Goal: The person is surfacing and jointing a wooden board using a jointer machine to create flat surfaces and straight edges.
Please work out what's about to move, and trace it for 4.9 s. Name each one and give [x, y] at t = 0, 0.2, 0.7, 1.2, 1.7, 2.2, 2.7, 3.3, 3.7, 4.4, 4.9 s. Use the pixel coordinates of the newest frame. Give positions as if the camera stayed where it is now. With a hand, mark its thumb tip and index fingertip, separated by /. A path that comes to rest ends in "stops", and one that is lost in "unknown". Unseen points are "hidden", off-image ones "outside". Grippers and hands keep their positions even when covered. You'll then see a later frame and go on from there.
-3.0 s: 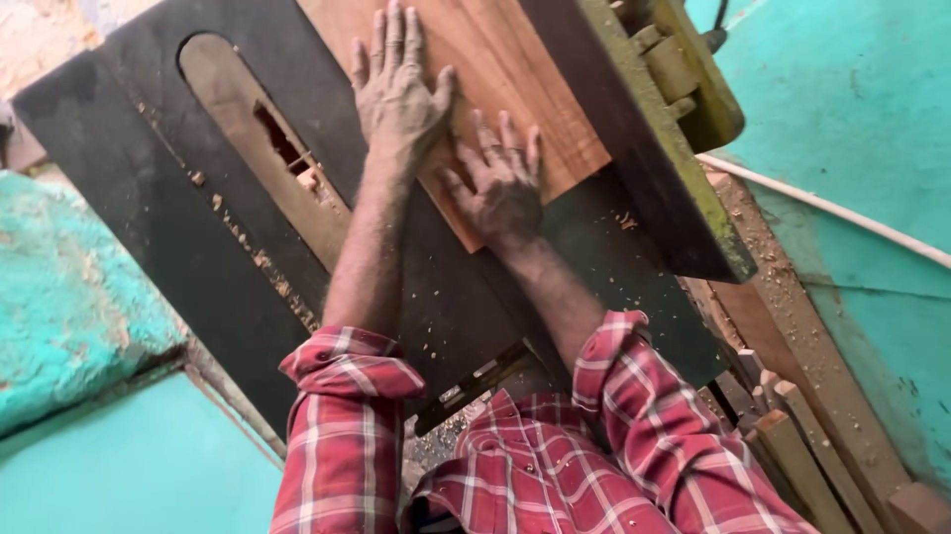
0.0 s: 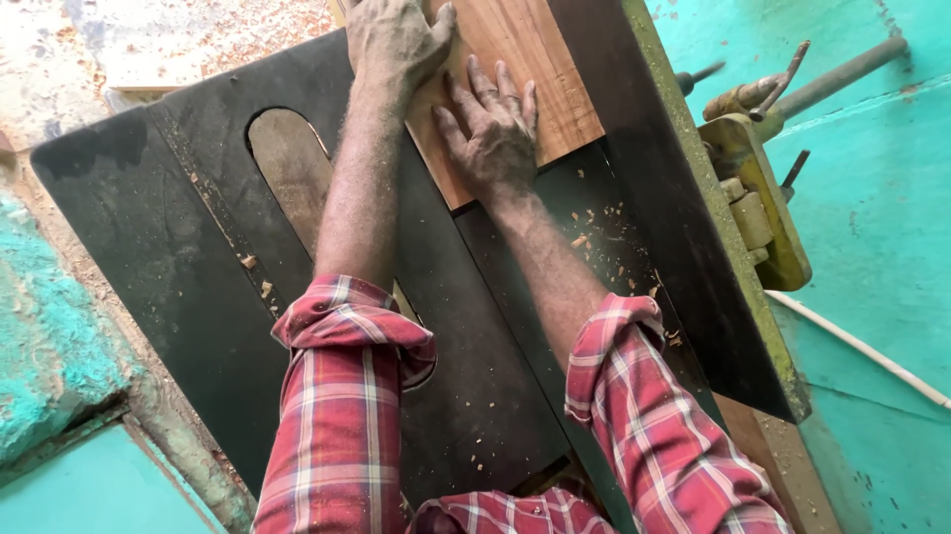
wooden board with arched grain: [483, 52] [477, 44] [432, 26] [316, 34] [275, 404] [263, 503] outside outside outside outside outside
left hand: [448, 7]/outside outside [387, 25]/[304, 5] [278, 64]/[271, 94] [198, 479]/[140, 442] outside outside outside outside outside outside
right hand: [435, 112]/[452, 73] [430, 102]/[447, 64] [411, 111]/[427, 68] [354, 248]/[347, 140] outside outside outside outside outside outside outside

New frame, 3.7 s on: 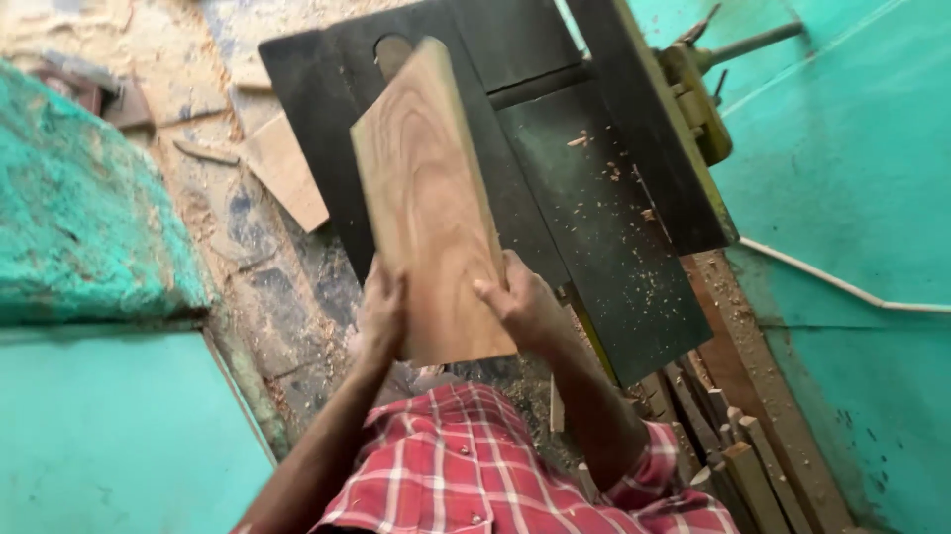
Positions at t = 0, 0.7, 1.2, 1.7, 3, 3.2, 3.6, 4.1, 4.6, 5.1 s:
wooden board with arched grain: [431, 208] [489, 174] [551, 164] [501, 105] [559, 158] [549, 145] [508, 71] outside [406, 129] [510, 175]
left hand: [398, 268]/[383, 262] [528, 221]/[486, 173] [577, 208]/[539, 168] [393, 199]/[344, 163] [388, 189]/[338, 154] [389, 188]/[337, 154] [393, 186]/[339, 152] [386, 173]/[336, 141] [342, 135]/[367, 144] [524, 192]/[531, 175]
right hand: [479, 281]/[484, 264] [537, 293]/[549, 252] [578, 252]/[597, 237] [527, 196]/[545, 168] [585, 244]/[602, 222] [575, 228]/[589, 206] [535, 143]/[548, 117] outside [509, 123]/[539, 91] [581, 251]/[635, 185]

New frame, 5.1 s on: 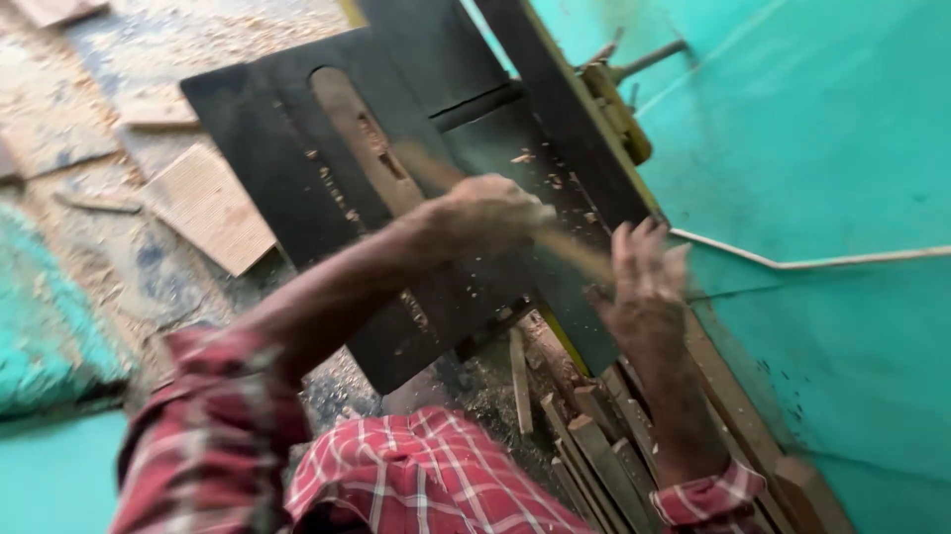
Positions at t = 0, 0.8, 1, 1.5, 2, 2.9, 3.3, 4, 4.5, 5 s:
wooden board with arched grain: [513, 220] [522, 195] [503, 173] [476, 138] [440, 68] [408, 170] [465, 163] [486, 108] [452, 27] [499, 26]
left hand: [526, 235]/[530, 219] [364, 267]/[313, 230] [364, 267]/[312, 232] [362, 267]/[308, 229] [361, 263]/[309, 226] [318, 188]/[356, 185] [379, 140]/[404, 129] [489, 71]/[454, 42] outside [541, 79]/[504, 36]
right hand: [584, 286]/[628, 226] [551, 269]/[573, 254] [533, 248]/[556, 232] [499, 196]/[522, 177] [455, 95]/[473, 79] [511, 216]/[497, 207] [558, 297]/[551, 263] [494, 211]/[513, 151] [457, 139]/[476, 70] [481, 95]/[478, 81]

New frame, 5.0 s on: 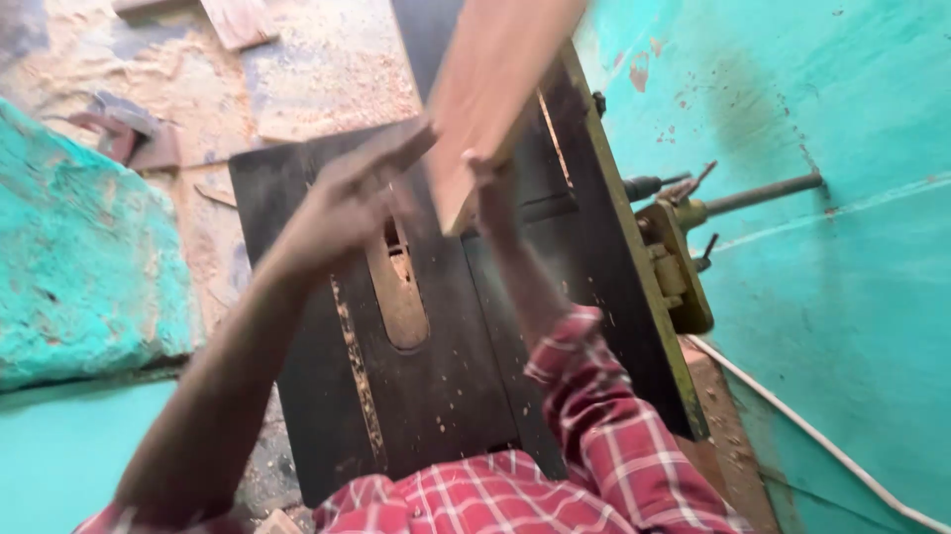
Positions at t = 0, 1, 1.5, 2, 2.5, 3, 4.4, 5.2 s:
wooden board with arched grain: [498, 82] [372, 176] [376, 105] [326, 85] [292, 290] [316, 286] [200, 44] hidden
pale rectangular wooden board: [202, 223] [202, 223] [202, 223] [202, 223] [202, 223] [202, 223] [202, 223] [268, 115]
left hand: [412, 196]/[424, 122] [283, 163]/[289, 125] [300, 33]/outside [245, 24]/[269, 14] [224, 391]/[238, 387] [212, 369]/[233, 377] [173, 50]/[162, 57] [238, 135]/[224, 123]
right hand: [467, 157]/[472, 140] [410, 280]/[403, 218] [404, 194]/[416, 128] [383, 153]/[373, 84] [332, 377]/[322, 337] [319, 430]/[347, 381] [312, 127]/[319, 110] unknown

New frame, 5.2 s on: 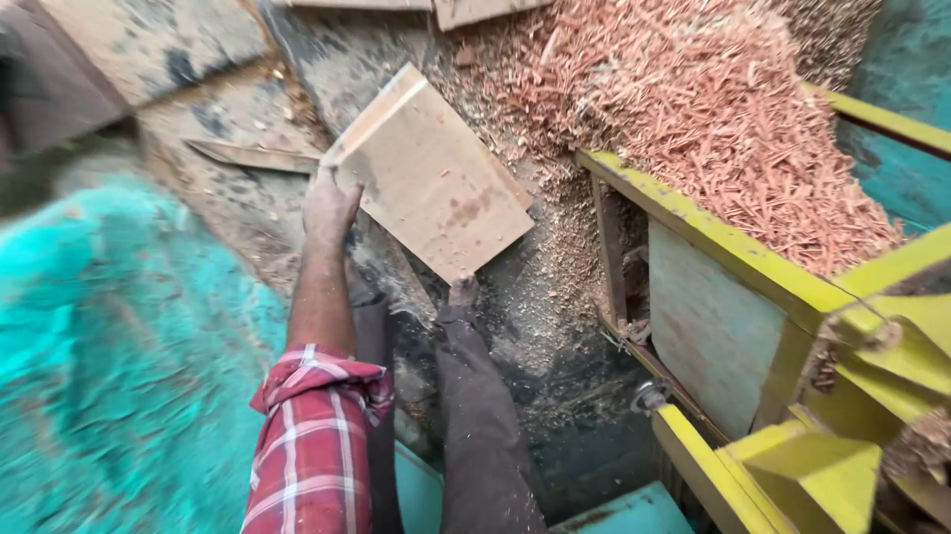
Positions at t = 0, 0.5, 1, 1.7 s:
pale rectangular wooden board: [431, 175] [428, 184] [486, 253] [427, 491]
left hand: [361, 184]/[327, 159] [384, 184]/[325, 154] [455, 301]/[446, 282] outside

